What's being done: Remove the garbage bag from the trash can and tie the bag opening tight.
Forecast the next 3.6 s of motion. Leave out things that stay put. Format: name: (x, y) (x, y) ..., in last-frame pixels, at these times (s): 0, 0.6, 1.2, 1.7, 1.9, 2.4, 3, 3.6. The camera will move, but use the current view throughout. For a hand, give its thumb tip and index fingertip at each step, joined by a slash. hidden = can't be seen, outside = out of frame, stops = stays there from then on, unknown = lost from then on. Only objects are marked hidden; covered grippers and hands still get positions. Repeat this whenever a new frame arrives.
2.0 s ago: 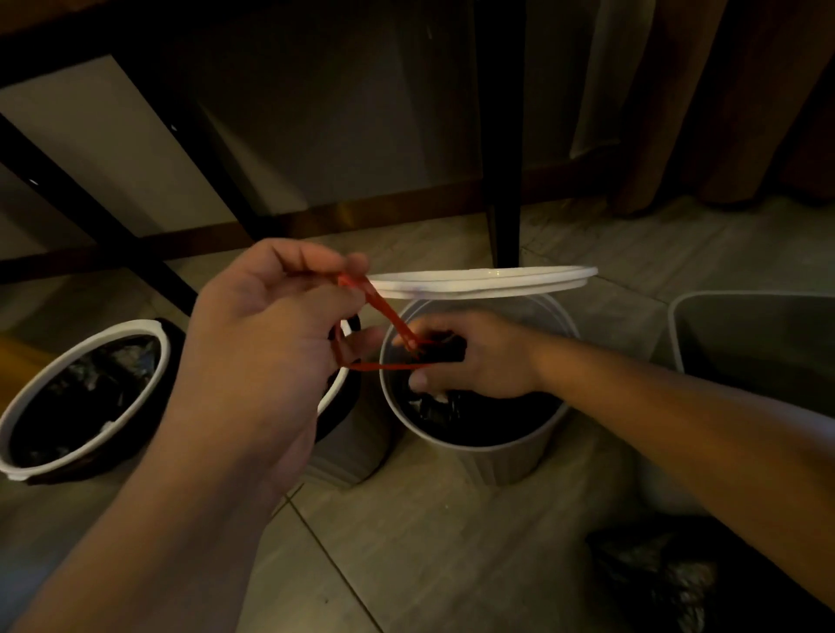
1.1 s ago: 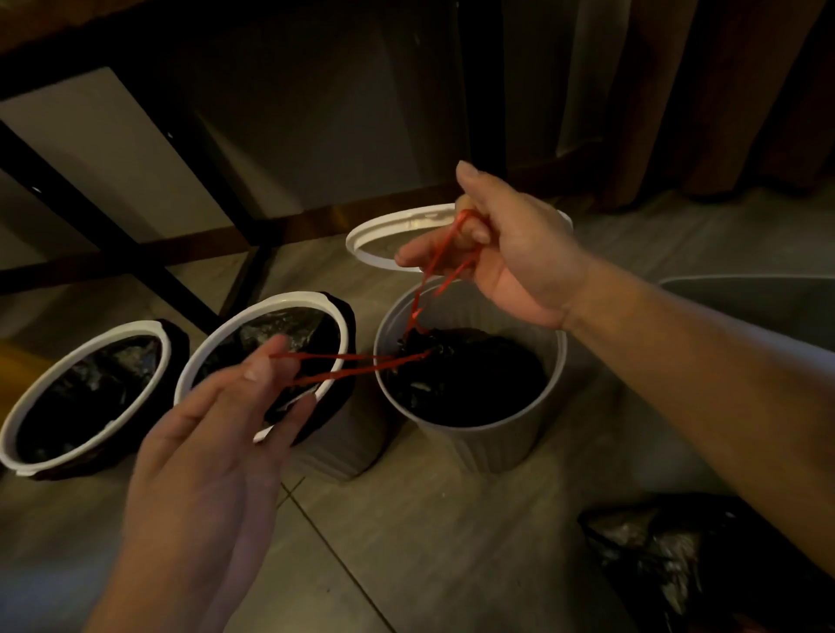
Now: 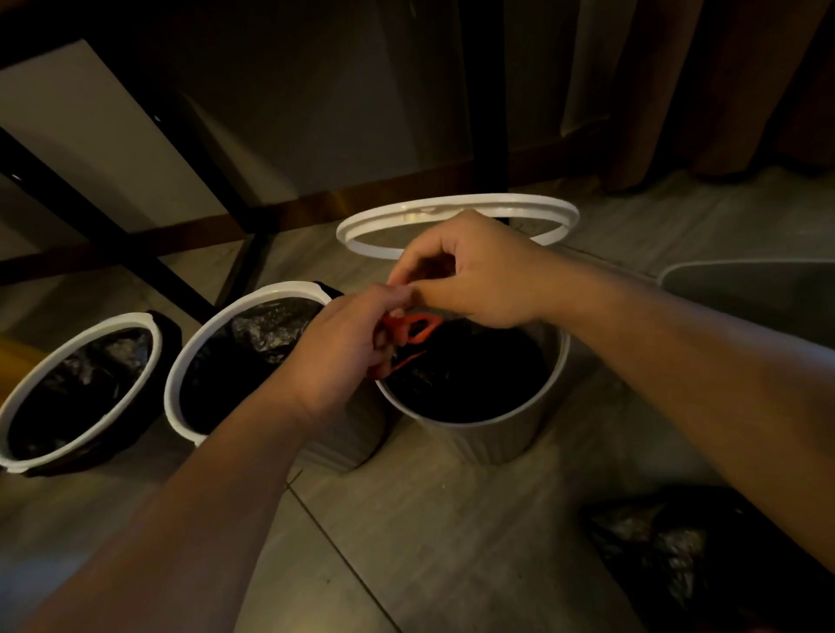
left hand: (414, 285)/(404, 335) (415, 327)/(371, 303) (367, 284)/(375, 284) (398, 322)/(405, 307) (401, 325)/(408, 309) (401, 331)/(411, 318) (335, 404)/(363, 436) (322, 427)/(341, 449)
right hand: (405, 291)/(387, 285) (404, 287)/(405, 280) (396, 317)/(396, 311) (399, 311)/(389, 300) (397, 313)/(378, 315) (396, 307)/(393, 310) (485, 271)/(487, 261) (489, 280)/(489, 265)

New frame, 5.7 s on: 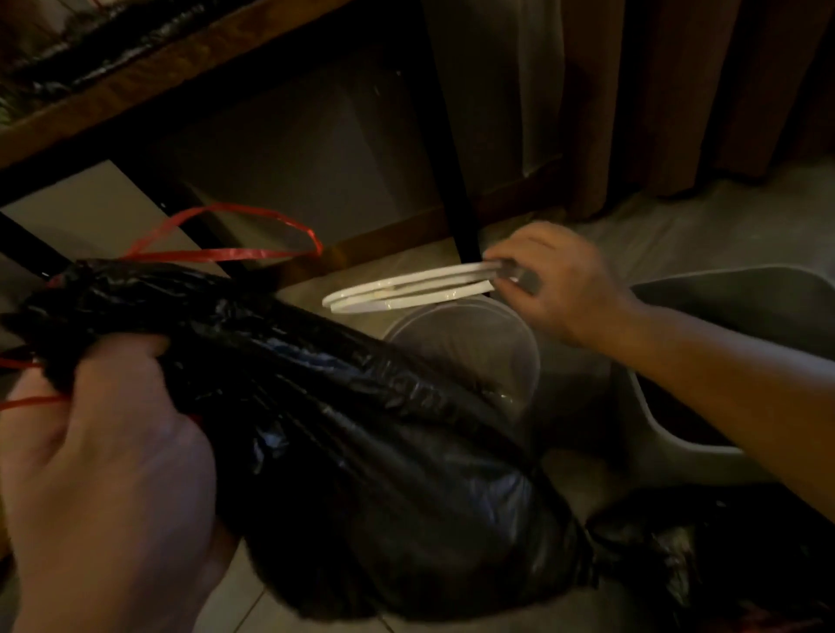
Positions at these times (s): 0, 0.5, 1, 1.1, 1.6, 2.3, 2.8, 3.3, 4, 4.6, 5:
black garbage bag with red drawstring: hidden (470, 585) (504, 582) (510, 574) (473, 568) (414, 559) stops
black garbage bag with red drawstring: (261, 421) (261, 421) (261, 421) (261, 421) (261, 421) (261, 421) (261, 421) (262, 429) (250, 442) (262, 441) (259, 441)
white trash can rim ring: (424, 286) (423, 285) (427, 291) (424, 296) (439, 295) stops
white trash can rim ring: (263, 416) (263, 416) (263, 416) (263, 416) (263, 416) (233, 427) (105, 427) (140, 354) (128, 336) (88, 354) (88, 354)
right hand: (498, 275)/(492, 252) (495, 282)/(496, 263) (482, 296)/(484, 272) (470, 312)/(467, 280) (276, 529)/(269, 512) (231, 498)/(225, 491) (153, 437)/(148, 417) (186, 313)/(180, 312) (250, 323)/(247, 304) (299, 355)/(304, 346) (301, 348)/(289, 355)

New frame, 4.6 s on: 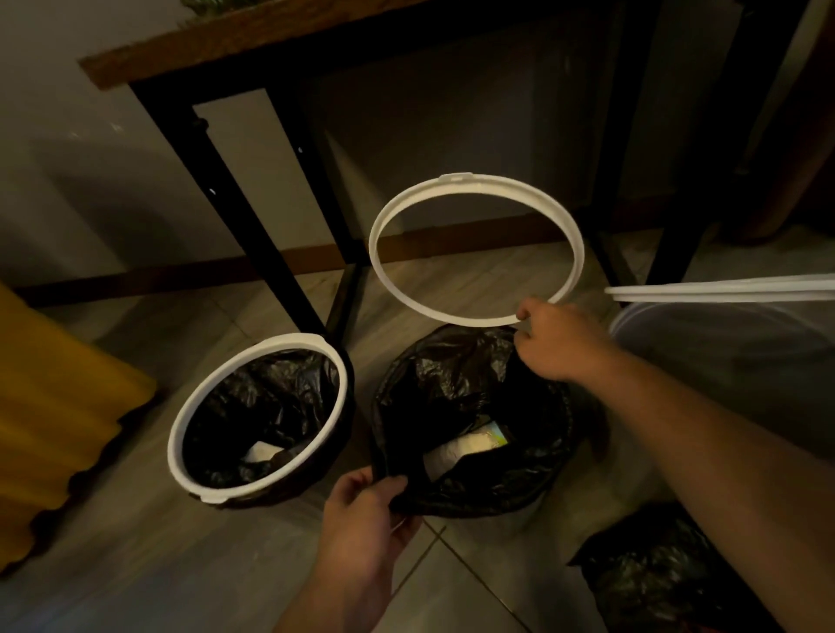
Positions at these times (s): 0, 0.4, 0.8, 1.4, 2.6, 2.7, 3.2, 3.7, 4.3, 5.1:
black garbage bag with red drawstring: (474, 422) (472, 421) (474, 428) (487, 421) (483, 427) (483, 423) (482, 440) (467, 448) (461, 446) (445, 427)
left hand: (401, 478)/(392, 472) (390, 457)/(392, 455) (407, 450)/(403, 467) (412, 444)/(399, 471) (383, 474)/(392, 439) (391, 462)/(385, 440) (399, 426)/(401, 429) (420, 501)/(360, 489) (437, 537)/(422, 528) (371, 474)/(377, 499)
right hand: (516, 329)/(515, 320) (509, 322)/(495, 327) (517, 325)/(507, 316) (502, 323)/(502, 324) (488, 326)/(507, 338) (489, 318)/(499, 333) (503, 355)/(481, 326) (490, 334)/(499, 341) (528, 358)/(501, 348) (489, 359)/(518, 348)

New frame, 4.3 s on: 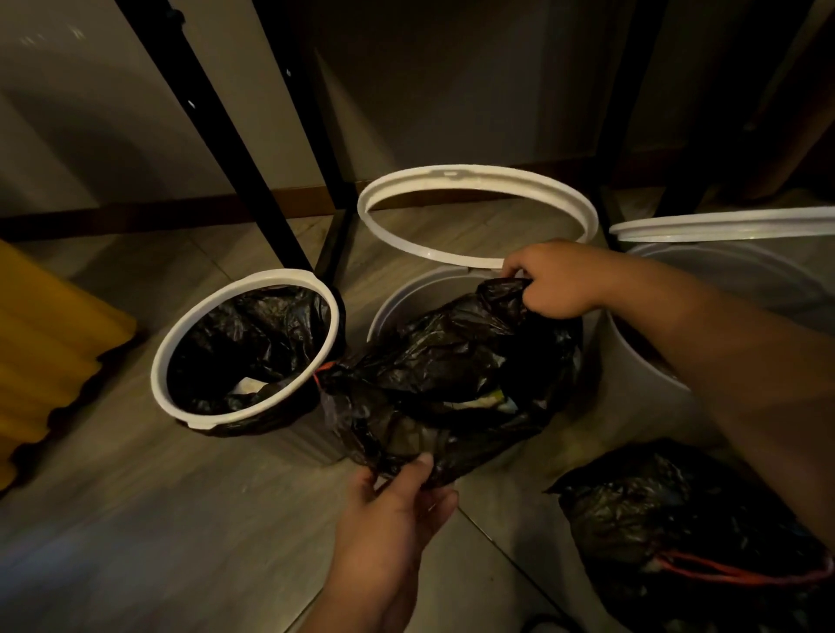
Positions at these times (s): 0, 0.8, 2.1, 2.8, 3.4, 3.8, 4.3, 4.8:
black garbage bag with red drawstring: (454, 381) (440, 361) (434, 361) (457, 345) (453, 349) (450, 347) (438, 350) (445, 354)
left hand: (428, 462)/(413, 455) (365, 399)/(370, 423) (256, 289)/(293, 284) (470, 346)/(459, 355) (456, 363)/(458, 380) (430, 377)/(445, 330) (334, 273)/(386, 280) (318, 192)/(399, 236)
right hand: (526, 295)/(499, 286) (488, 294)/(516, 287) (467, 306)/(450, 294) (468, 314)/(455, 293) (448, 312)/(443, 301) (462, 277)/(450, 275) (449, 245)/(442, 233) (430, 264)/(408, 237)

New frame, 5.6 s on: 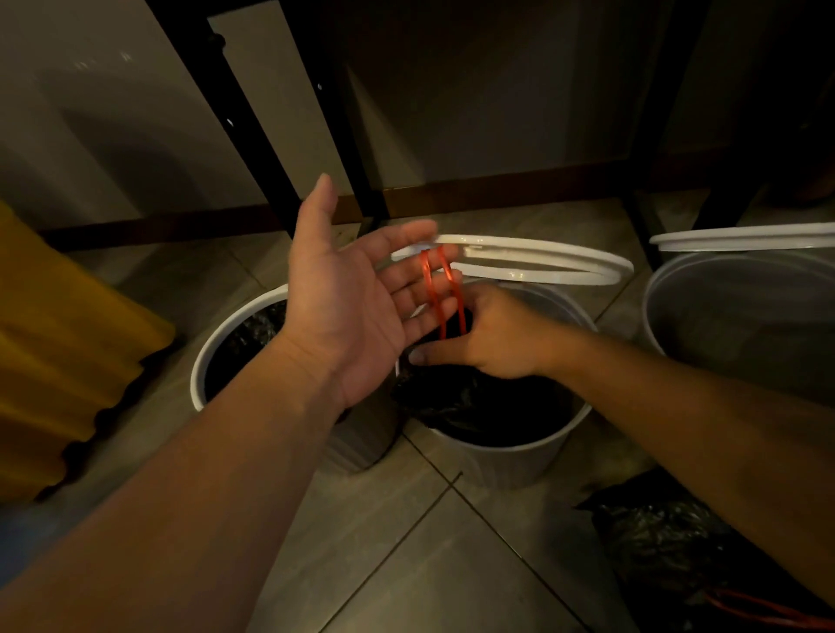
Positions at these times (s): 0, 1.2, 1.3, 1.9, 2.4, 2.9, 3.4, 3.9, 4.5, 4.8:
black garbage bag with red drawstring: (485, 395) (476, 414) (474, 412) (498, 405) (506, 408) (531, 419) (535, 422) (521, 418) (491, 435) (495, 429)
left hand: (336, 190)/(430, 237) (319, 204)/(372, 242) (348, 263)/(369, 263) (330, 388)/(320, 344) (317, 302)/(329, 340) (510, 353)/(510, 270) (511, 318)/(550, 388) (482, 311)/(488, 359) (509, 367)/(516, 366) (502, 396)/(517, 386)
right hand: (414, 356)/(413, 331) (431, 355)/(428, 366) (428, 366)/(435, 376) (488, 343)/(487, 370) (536, 350)/(543, 333) (568, 315)/(578, 301) (552, 348)/(539, 311) (531, 346)/(537, 328) (487, 399)/(478, 350) (482, 387)/(486, 381)

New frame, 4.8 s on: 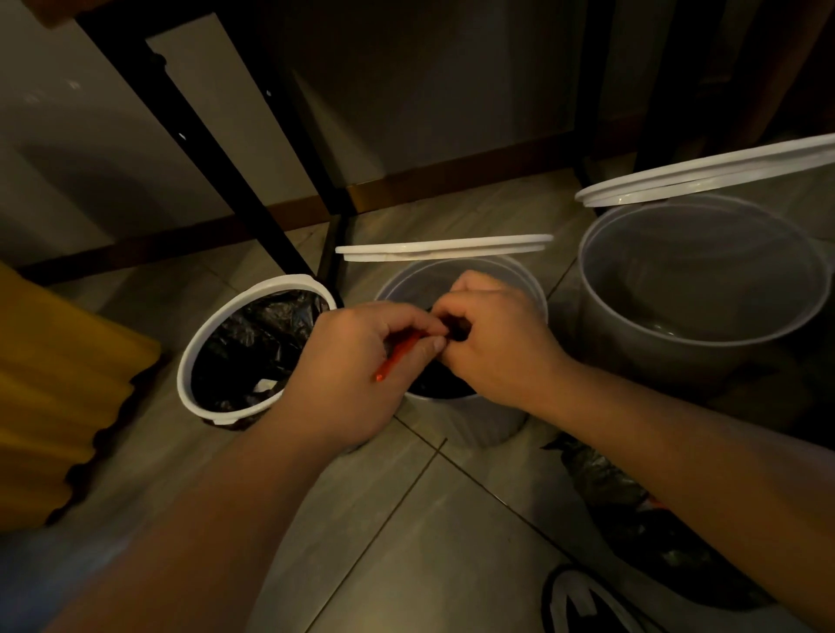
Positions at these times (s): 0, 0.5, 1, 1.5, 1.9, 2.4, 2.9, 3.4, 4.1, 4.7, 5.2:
black garbage bag with red drawstring: (440, 372) (441, 369) (452, 359) (451, 359) (447, 357) (455, 357) (455, 355) (455, 356) (480, 344) (462, 314) (410, 221)
left hand: (438, 341)/(450, 331) (399, 332)/(406, 322) (396, 339)/(399, 335) (386, 372)/(388, 368) (373, 364)/(371, 359) (380, 376)/(380, 389) (352, 379)/(347, 399) (357, 381)/(353, 400) (500, 381)/(449, 307) (434, 261)/(457, 261) (307, 94)/(346, 108)
right hand: (428, 340)/(431, 335) (435, 335)/(406, 314) (476, 296)/(471, 289) (467, 322)/(446, 300) (457, 305)/(453, 310) (509, 277)/(513, 265) (550, 308)/(543, 296) (573, 290)/(569, 296) (495, 284)/(488, 279) (531, 323)/(532, 315) (517, 324)/(520, 318)

